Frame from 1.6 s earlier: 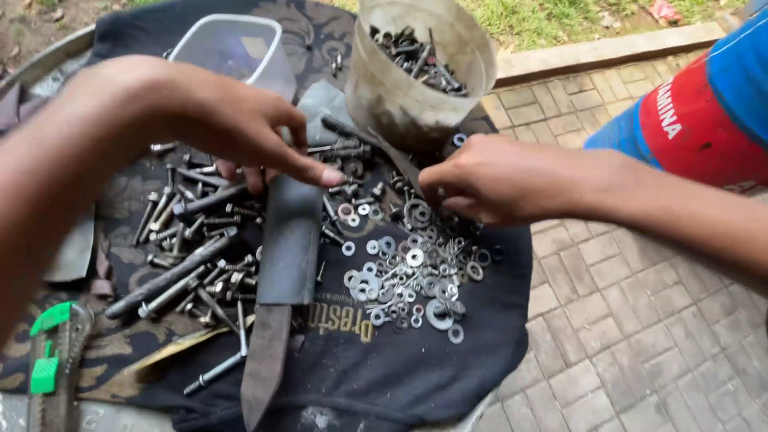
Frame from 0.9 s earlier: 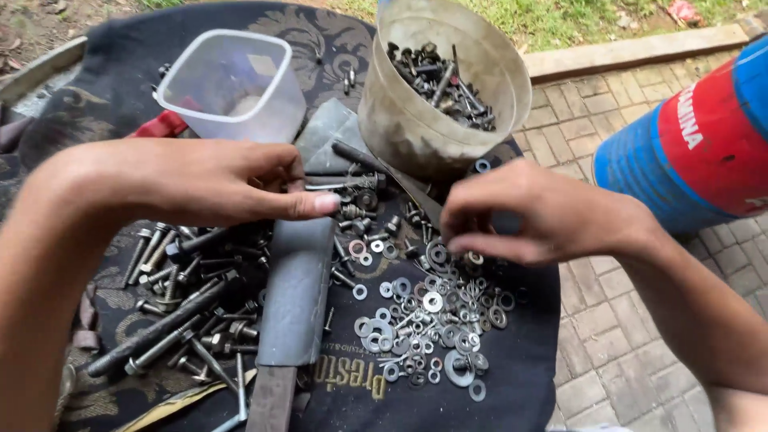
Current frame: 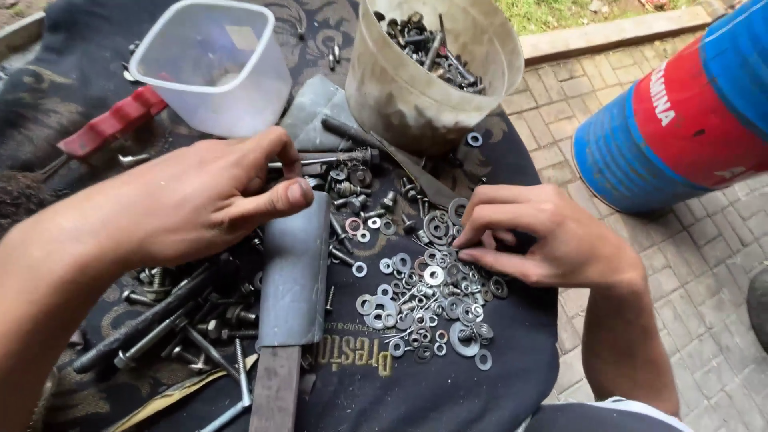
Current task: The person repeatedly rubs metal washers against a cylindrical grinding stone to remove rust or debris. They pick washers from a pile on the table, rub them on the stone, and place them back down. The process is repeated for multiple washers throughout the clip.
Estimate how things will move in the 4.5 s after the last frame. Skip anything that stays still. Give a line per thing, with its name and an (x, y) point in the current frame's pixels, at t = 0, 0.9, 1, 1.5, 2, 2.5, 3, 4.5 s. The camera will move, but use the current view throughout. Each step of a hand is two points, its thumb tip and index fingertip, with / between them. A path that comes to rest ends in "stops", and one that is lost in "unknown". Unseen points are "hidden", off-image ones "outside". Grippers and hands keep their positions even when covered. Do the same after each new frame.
left hand: (311, 193)/(283, 189) (301, 178)/(274, 190) (297, 176)/(263, 193) (294, 162)/(252, 185) (302, 178)/(273, 191) (338, 208)/(286, 194) (328, 227)/(264, 195) (353, 264)/(325, 238)
right hand: (459, 257)/(466, 250) (463, 232)/(463, 190) (463, 229)/(461, 197) (465, 205)/(469, 201) (464, 205)/(467, 198) (462, 211)/(466, 198) (461, 213)/(465, 207) (448, 235)/(446, 221)

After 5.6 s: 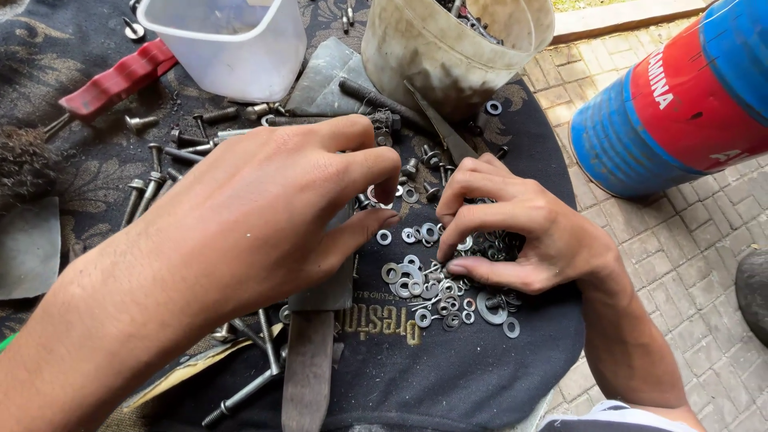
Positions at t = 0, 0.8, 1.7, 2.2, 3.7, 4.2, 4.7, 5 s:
small metal washer: hidden hidden hidden (428, 218) (407, 153) (351, 92) (370, 94) (373, 80)
left hand: (390, 222)/(357, 202) (430, 303)/(444, 287) (426, 246)/(391, 263) (412, 222)/(417, 225) (399, 164)/(397, 155) (333, 87)/(338, 112) (372, 94)/(366, 120) (366, 84)/(369, 134)
right hand: (445, 267)/(443, 258) (476, 230)/(466, 229) (464, 279)/(452, 277) (463, 206)/(464, 206) (495, 220)/(507, 213) (365, 101)/(372, 120) (414, 61)/(386, 82) (409, 102)/(404, 55)

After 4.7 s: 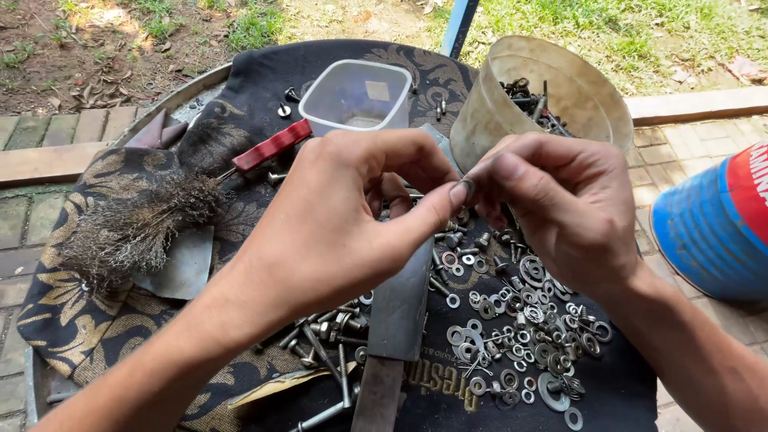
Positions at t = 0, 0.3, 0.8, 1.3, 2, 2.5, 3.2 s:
small metal washer: (466, 188) (473, 184) (477, 189) (475, 195) (423, 242) (391, 273) (394, 275)
left hand: (471, 193)/(462, 211) (468, 186)/(463, 221) (471, 192)/(459, 223) (469, 197)/(456, 224) (408, 200)/(398, 203) (410, 236)/(399, 227) (418, 235)/(404, 223)
right hand: (503, 167)/(476, 177) (495, 197)/(495, 160) (486, 204)/(509, 162) (493, 184)/(494, 180) (427, 230)/(440, 221) (410, 282)/(397, 271) (407, 288)/(395, 273)

